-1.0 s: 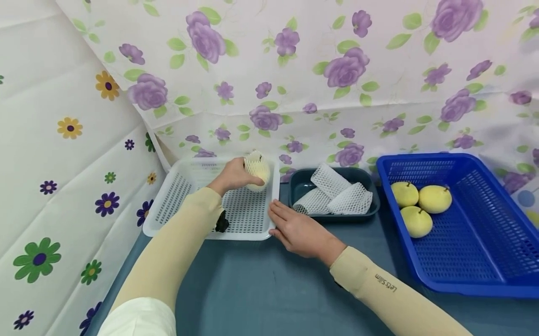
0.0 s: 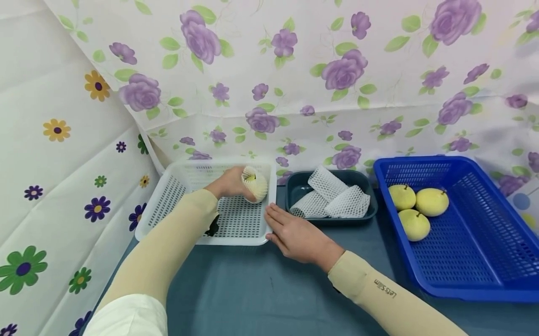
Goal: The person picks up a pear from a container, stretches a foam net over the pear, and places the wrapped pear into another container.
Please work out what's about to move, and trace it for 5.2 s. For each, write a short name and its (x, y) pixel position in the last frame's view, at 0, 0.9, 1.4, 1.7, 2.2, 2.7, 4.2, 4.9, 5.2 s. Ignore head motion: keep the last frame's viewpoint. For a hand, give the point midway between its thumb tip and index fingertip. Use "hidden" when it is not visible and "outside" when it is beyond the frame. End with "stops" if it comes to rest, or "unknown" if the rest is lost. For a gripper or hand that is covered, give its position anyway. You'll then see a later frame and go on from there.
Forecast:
left hand: (252, 187) (249, 180) (247, 167) (260, 168) (283, 169) (300, 180) (399, 219) stops

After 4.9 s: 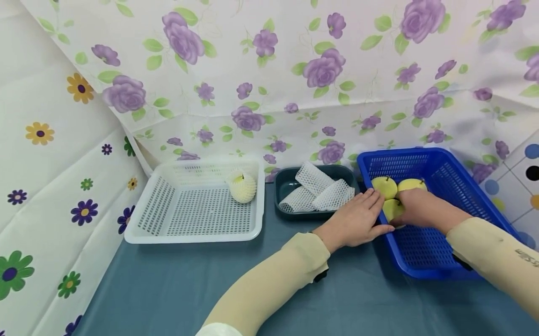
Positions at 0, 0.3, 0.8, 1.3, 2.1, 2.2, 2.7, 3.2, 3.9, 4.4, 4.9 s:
yellow pear: (394, 212) (393, 211) (393, 216) (396, 225) (400, 193) (394, 191) (356, 191) (337, 198) (321, 211) (317, 221) (317, 228)
right hand: (386, 215) (385, 212) (383, 216) (386, 231) (387, 193) (381, 191) (348, 190) (329, 197) (316, 209) (311, 218) (309, 227)

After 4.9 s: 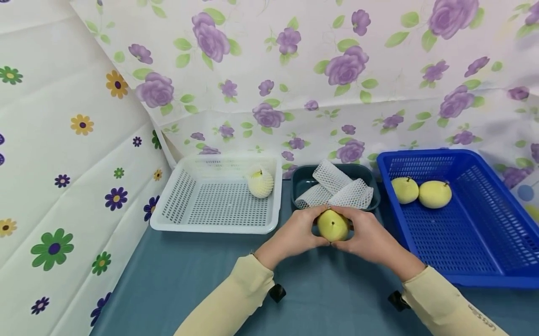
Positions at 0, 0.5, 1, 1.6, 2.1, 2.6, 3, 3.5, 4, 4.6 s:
yellow pear: (334, 226) (332, 233) (332, 236) stops
left hand: (326, 223) (326, 232) (327, 237) (326, 238) (322, 232) (311, 209) (307, 201) (306, 201) stops
right hand: (325, 224) (325, 231) (324, 234) (324, 234) (324, 233) (332, 226) (335, 207) (331, 195) (336, 197) (338, 204)

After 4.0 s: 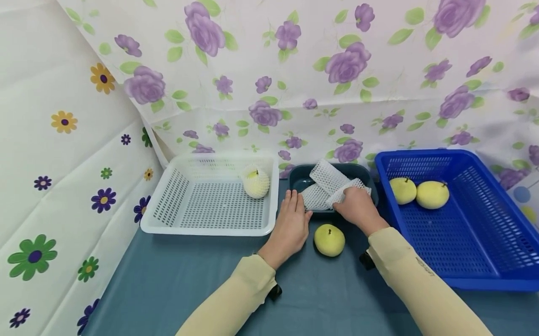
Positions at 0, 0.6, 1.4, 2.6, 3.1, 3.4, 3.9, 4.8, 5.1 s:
white foam net sleeve: (348, 191) (347, 191) (343, 192) (340, 202) (350, 225) (348, 225) (322, 210) (332, 201) (334, 206)
left hand: (302, 201) (300, 202) (301, 202) (331, 208) (328, 203) (325, 196) (320, 191) (322, 197) (318, 195)
right hand: (334, 198) (335, 205) (338, 185) (337, 180) (340, 177) (328, 187) (329, 196) (337, 188) (336, 193)

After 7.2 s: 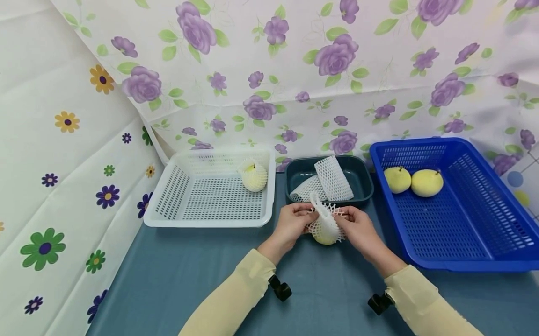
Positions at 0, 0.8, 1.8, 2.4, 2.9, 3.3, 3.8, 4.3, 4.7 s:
left hand: (313, 209) (306, 206) (315, 215) (312, 218) (318, 219) (320, 223) stops
right hand: (329, 213) (333, 206) (322, 223) (325, 224) (322, 223) (322, 226) (322, 227) (324, 221) (319, 226)

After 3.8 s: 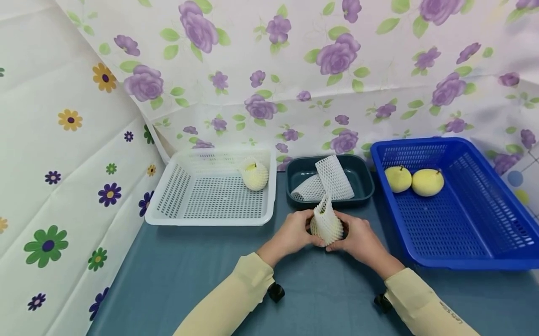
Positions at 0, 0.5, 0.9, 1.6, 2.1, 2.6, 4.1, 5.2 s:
yellow pear: (327, 229) (326, 228) (326, 228) (323, 196) (322, 184) (323, 182) (320, 176) (320, 172)
white foam net sleeve: (326, 222) (325, 221) (326, 221) (324, 187) (323, 175) (325, 173) (319, 170) (320, 167)
left hand: (320, 226) (319, 222) (321, 225) (308, 191) (306, 182) (308, 180) (306, 177) (306, 173)
right hand: (322, 226) (324, 219) (320, 224) (326, 194) (324, 184) (325, 182) (327, 181) (329, 180)

